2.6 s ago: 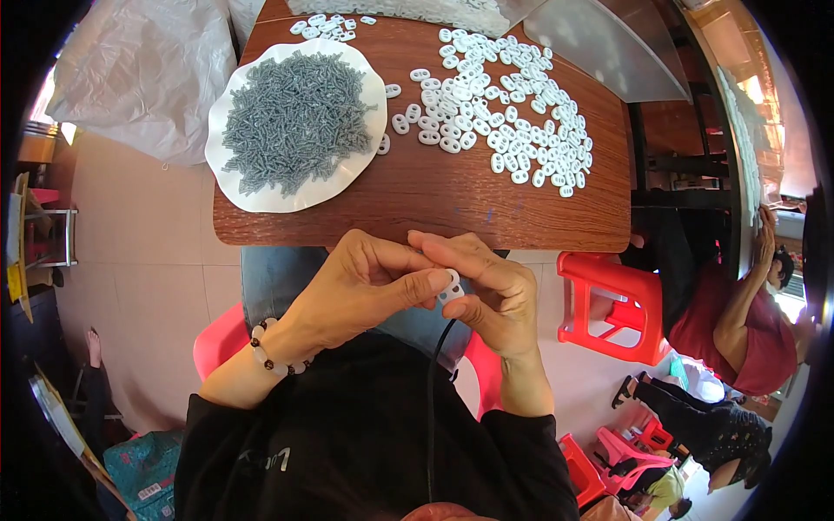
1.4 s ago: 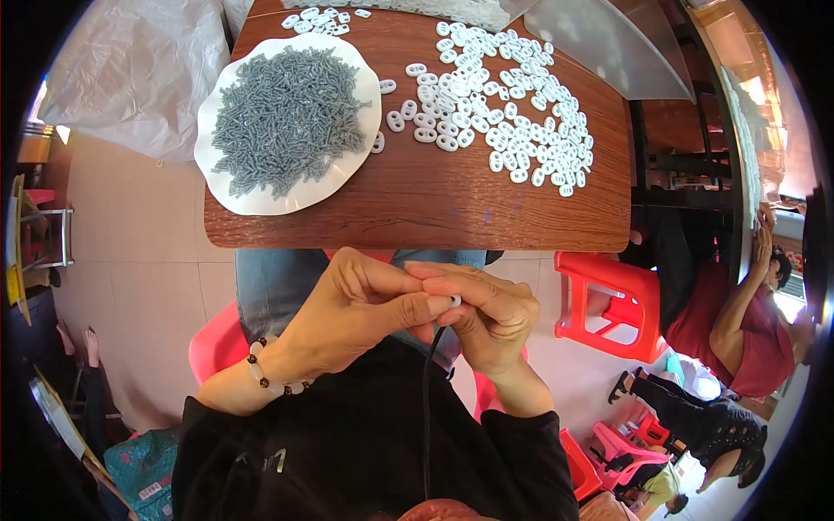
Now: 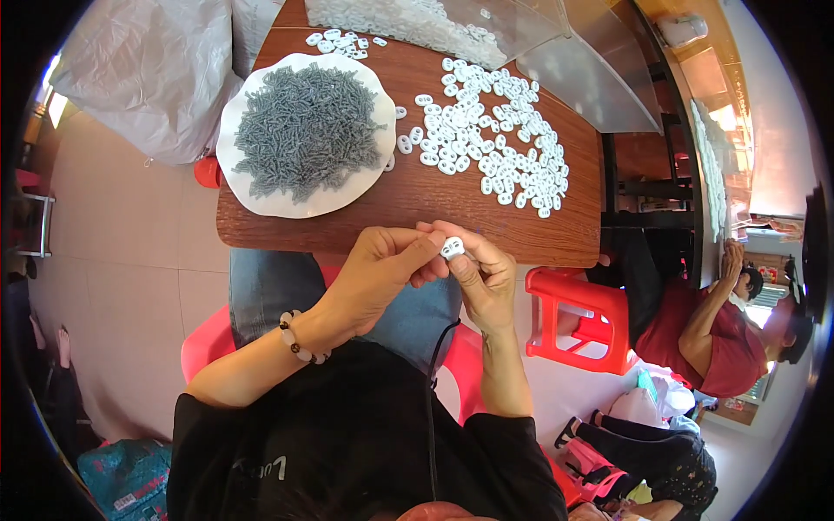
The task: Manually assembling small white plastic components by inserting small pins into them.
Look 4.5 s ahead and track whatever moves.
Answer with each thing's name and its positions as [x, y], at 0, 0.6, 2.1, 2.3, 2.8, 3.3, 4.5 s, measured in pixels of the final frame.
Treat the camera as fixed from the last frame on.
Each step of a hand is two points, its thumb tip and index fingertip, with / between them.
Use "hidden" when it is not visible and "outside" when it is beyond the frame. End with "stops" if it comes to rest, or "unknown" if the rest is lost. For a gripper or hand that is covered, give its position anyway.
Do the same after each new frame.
white oval plastic piece: [452, 247] [653, 79] hidden hidden hidden hidden hidden
white oval plastic piece: hidden hidden hidden hidden [468, 159] [467, 235] [453, 289]
left hand: [437, 234]/[443, 269] [421, 249]/[434, 268] [402, 258]/[411, 283] [403, 259]/[411, 284] [405, 263]/[413, 280] [418, 264]/[426, 270] [448, 285]/[446, 289]
right hand: [454, 257]/[441, 224] [648, 78]/[654, 73] [473, 130]/[478, 126] [472, 131]/[480, 128] [474, 160]/[474, 155] [464, 245]/[463, 230] [436, 310]/[460, 278]

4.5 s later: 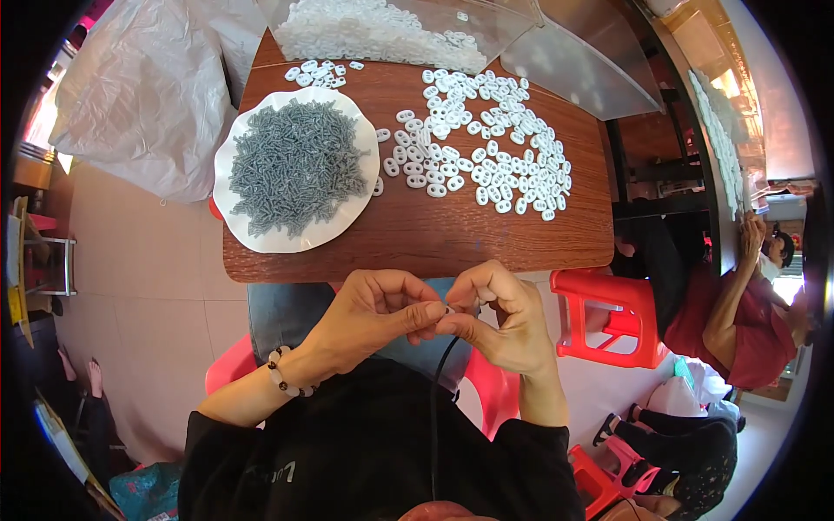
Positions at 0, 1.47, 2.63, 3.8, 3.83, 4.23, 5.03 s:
white oval plastic piece: [450, 309] [430, 257] [392, 263] [428, 255] stops
left hand: [442, 306]/[443, 309] [293, 156]/[298, 141] [387, 263]/[395, 247] [397, 246]/[406, 250] [397, 246]/[406, 251] [401, 248]/[409, 254] [402, 257]/[408, 256]
right hand: [434, 330]/[456, 297] [431, 267]/[433, 267] [396, 273]/[404, 272] [433, 262]/[434, 272] stops

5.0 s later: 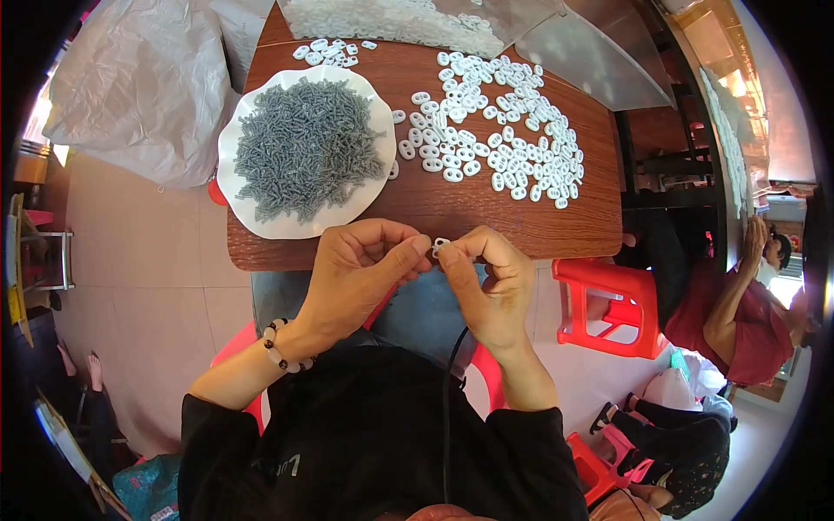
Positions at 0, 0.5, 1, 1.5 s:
white oval plastic piece: [440, 246] [439, 246] [446, 241] [492, 244]
small gray pin: [433, 246] [432, 247] [433, 239] [480, 240]
left hand: [420, 244]/[425, 242] [420, 244]/[424, 244] [412, 234]/[425, 243] [429, 237]/[431, 223]
right hand: [448, 252]/[448, 259] [444, 253]/[442, 259] [452, 245]/[448, 256] [502, 249]/[497, 260]

